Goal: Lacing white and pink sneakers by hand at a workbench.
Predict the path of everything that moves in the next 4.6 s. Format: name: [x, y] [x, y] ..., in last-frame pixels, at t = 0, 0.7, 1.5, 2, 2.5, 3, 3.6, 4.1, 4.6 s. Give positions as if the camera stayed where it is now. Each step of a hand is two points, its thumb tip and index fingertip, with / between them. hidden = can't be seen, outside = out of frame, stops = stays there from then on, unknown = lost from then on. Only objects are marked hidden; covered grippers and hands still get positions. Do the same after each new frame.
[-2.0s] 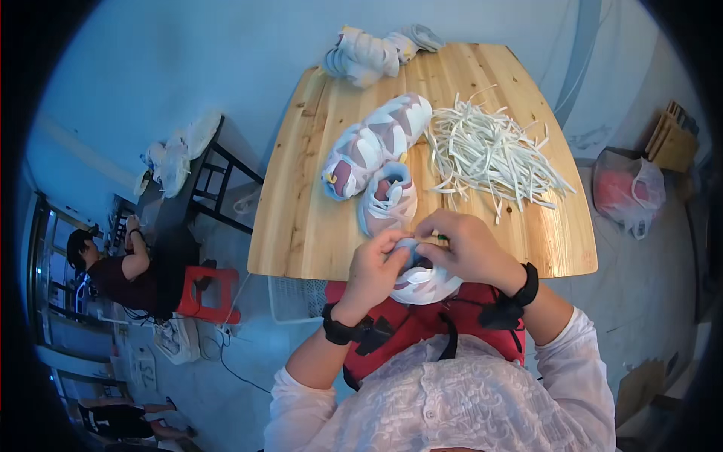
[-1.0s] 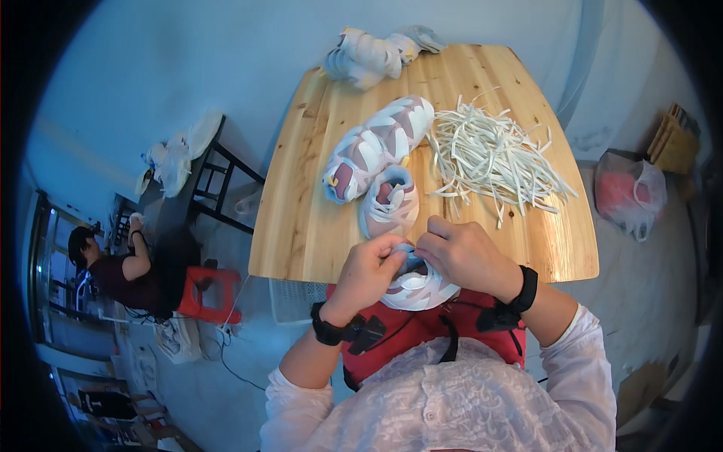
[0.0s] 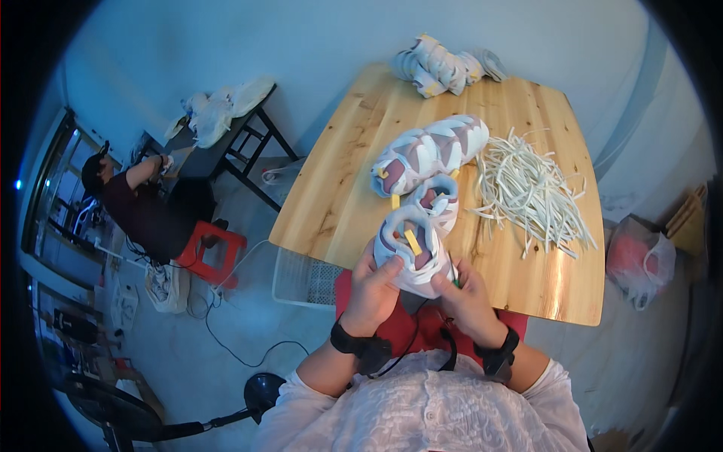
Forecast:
white and pink sneaker upper: [411, 251] [356, 156] stops
white and pink sneaker upper: [436, 203] [436, 203] [426, 216] [483, 144] [491, 111] stops
stack of nested white and pink sneaker uppers: [430, 153] [430, 153] [430, 153] [430, 153] [438, 148] [441, 151] [440, 165] [445, 149] [445, 149]
white and pink sneaker upper: hidden hidden hidden hidden hidden hidden [416, 208] [398, 208] [419, 220]
white and pink sneaker upper: hidden hidden hidden hidden hidden hidden hidden [450, 207] [463, 201]
green-handled lacing awl: [455, 275] [489, 277] [455, 212] [522, 135] hidden hidden hidden hidden [482, 262]
left hand: [396, 258]/[393, 227] [341, 138]/[353, 136] [316, 146]/[346, 127] [264, 450]/outside [406, 189]/[408, 144] [411, 194]/[408, 146] [412, 204]/[410, 184] [376, 180]/[384, 183] [416, 256]/[406, 222]
right hand: [438, 275]/[438, 263] [471, 279]/[477, 283] [446, 217]/[446, 201] [516, 147]/[505, 132] [500, 105]/[493, 96] [534, 157]/[521, 148] [498, 264]/[492, 254] [459, 227]/[451, 211] [463, 255]/[462, 242]

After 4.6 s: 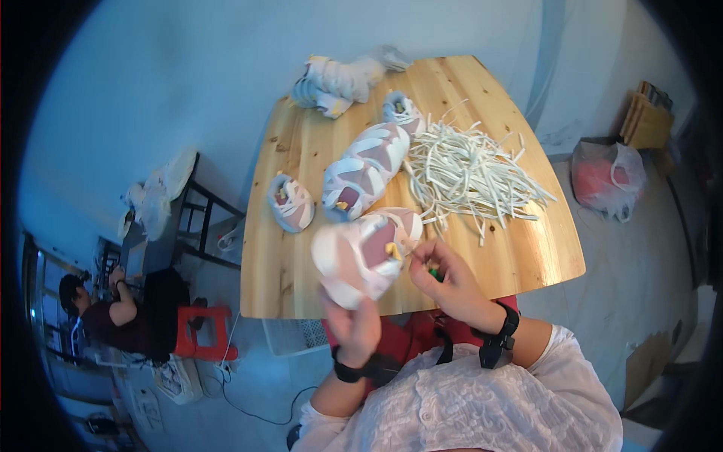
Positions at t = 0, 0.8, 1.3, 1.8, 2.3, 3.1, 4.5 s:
white and pink sneaker upper: [357, 260] [400, 317] [381, 306] [414, 292] [386, 292] [389, 283] [391, 283]
green-handled lacing awl: [435, 272] [439, 296] [452, 291] [459, 270] [427, 203] [441, 278] [415, 290]
left hand: [366, 296]/[346, 266] [429, 330]/[411, 291] [409, 296]/[399, 268] [401, 325]/[404, 290] [381, 307]/[375, 288] [385, 294]/[381, 277] [389, 297]/[386, 286]
right hand: [413, 274]/[409, 259] [416, 320]/[431, 299] [425, 316]/[423, 284] [439, 300]/[448, 272] [432, 207]/[428, 198] [422, 288]/[426, 287] [402, 293]/[405, 289]

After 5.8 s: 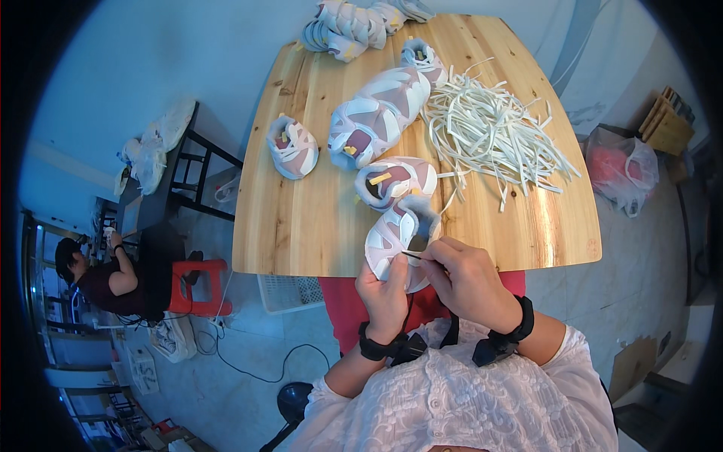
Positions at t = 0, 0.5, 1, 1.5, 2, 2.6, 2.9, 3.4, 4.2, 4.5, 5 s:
white and pink sneaker upper: [399, 241] [409, 238] [409, 236] [409, 232] [421, 268] [423, 261] [419, 261] [412, 262] [408, 258] [413, 256] [407, 251]
green-handled lacing awl: [427, 260] [428, 257] [426, 251] [425, 246] [454, 261] [471, 221] [455, 259] [445, 255] [455, 239] [459, 238] [438, 236]
flat white shoelace: [445, 209] [447, 209] [449, 238] [451, 268] [452, 298] [446, 238] [448, 285] [436, 278] [404, 291] [430, 282] [432, 280]
left hand: [398, 257]/[392, 239] [404, 257]/[401, 246] [405, 255]/[403, 253] [399, 246]/[396, 236] [417, 267]/[418, 243] [417, 266]/[424, 250] [410, 264]/[418, 245] [406, 263]/[413, 245] [397, 256]/[407, 244] [402, 253]/[413, 248] [401, 251]/[412, 244]
right hand: [427, 265]/[434, 263] [426, 267]/[430, 266] [420, 264]/[419, 255] [432, 258]/[438, 250] [433, 269]/[423, 256] [461, 224]/[463, 216] [441, 253]/[438, 240] [432, 263]/[432, 257] [458, 227]/[464, 221] [446, 242]/[445, 229] [426, 251]/[418, 240]

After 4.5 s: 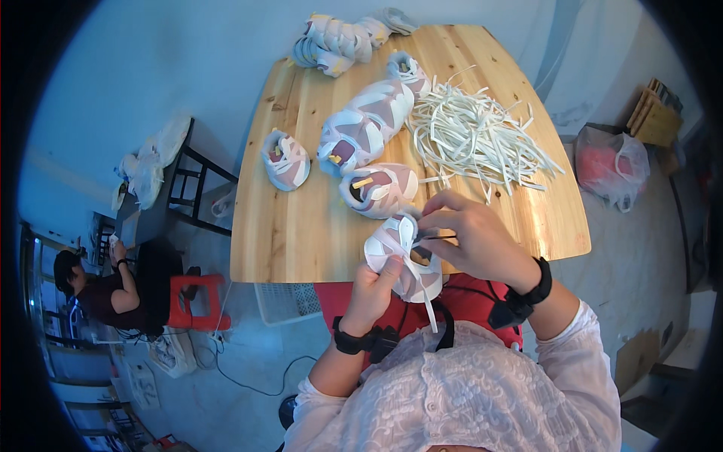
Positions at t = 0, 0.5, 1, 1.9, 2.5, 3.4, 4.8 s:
white and pink sneaker upper: [402, 258] [397, 253] [398, 250] [393, 248] [392, 248] [401, 248] [384, 252]
green-handled lacing awl: [445, 237] [425, 237] hidden hidden [441, 274] [446, 238] [432, 265]
flat white shoelace: [420, 282] [423, 281] [431, 276] [412, 238] [414, 243] [412, 255] [408, 246]
left hand: [392, 255]/[402, 251] [391, 254]/[401, 247] [397, 255]/[402, 243] [387, 250]/[395, 245] [392, 251]/[395, 248] [407, 262]/[406, 244] [401, 262]/[390, 248]
right hand: [433, 242]/[431, 229] [414, 252]/[407, 242] [414, 245]/[414, 229] [474, 218]/[480, 211] [427, 291]/[430, 280] [424, 252]/[427, 251] [434, 268]/[437, 261]

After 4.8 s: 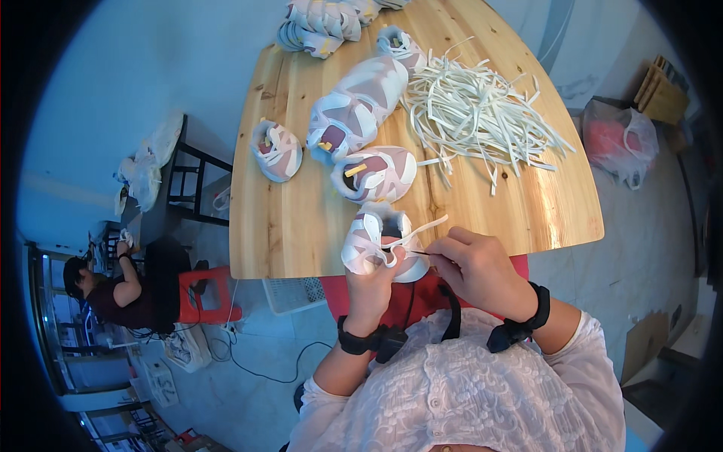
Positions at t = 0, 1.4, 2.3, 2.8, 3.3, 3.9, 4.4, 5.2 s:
white and pink sneaker upper: [383, 243] [395, 240] [391, 229] [389, 224] [385, 228] stops
green-handled lacing awl: [434, 257] [425, 242] [425, 232] [419, 231] [414, 231] [413, 230] [424, 227] [419, 229]
flat white shoelace: [409, 235] [416, 252] [407, 242] [405, 239] [399, 236] [402, 236] [400, 235] [390, 233]
left hand: [402, 252]/[390, 238] [418, 250]/[412, 237] [413, 244]/[405, 226] [405, 239]/[401, 229] [405, 237]/[402, 222] [405, 232]/[400, 220] [404, 235]/[399, 222] [399, 229]/[389, 207]
right hand: [437, 259]/[440, 252] [429, 254]/[429, 254] [436, 249]/[438, 243] [422, 244]/[430, 241] [422, 238]/[425, 234] [419, 237]/[427, 237] [428, 230]/[429, 229] [433, 235]/[442, 230]

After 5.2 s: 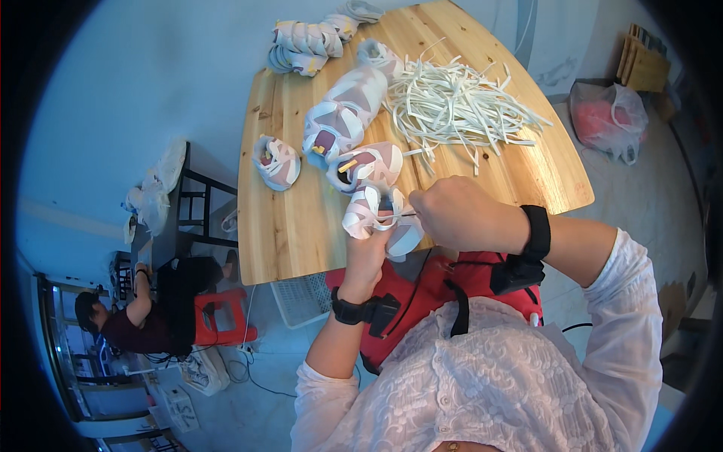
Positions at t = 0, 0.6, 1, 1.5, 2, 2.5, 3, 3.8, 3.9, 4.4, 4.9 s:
white and pink sneaker upper: [381, 219] [381, 218] [379, 217] [379, 219] [375, 223] [375, 233] [366, 237] [374, 232] [375, 232] [341, 226] [393, 231]
green-handled lacing awl: [410, 214] [409, 218] [409, 219] [408, 221] [442, 211] [434, 216] [427, 239] [397, 235] [399, 235] [463, 227] hidden
flat white shoelace: [385, 223] [391, 227] [394, 228] [388, 227] [398, 206] [401, 219] [394, 225] [391, 246] [392, 246] [366, 205] [393, 233]
left hand: [393, 217]/[382, 199] [396, 218]/[388, 206] [398, 220]/[393, 218] [391, 219]/[387, 208] [383, 226]/[377, 208] [402, 244]/[384, 222] [385, 245]/[376, 228] [399, 243]/[394, 229] [399, 241]/[394, 230] [358, 224]/[347, 211] [396, 235]/[386, 217]
right hand: [424, 217]/[432, 212] [417, 219]/[425, 218] [407, 229]/[417, 228] [420, 226]/[424, 218] [421, 228]/[420, 211] [422, 228]/[422, 212] [422, 244]/[421, 236] [406, 245]/[410, 237] [415, 243]/[415, 234] [459, 232]/[455, 223] [413, 232]/[404, 224]

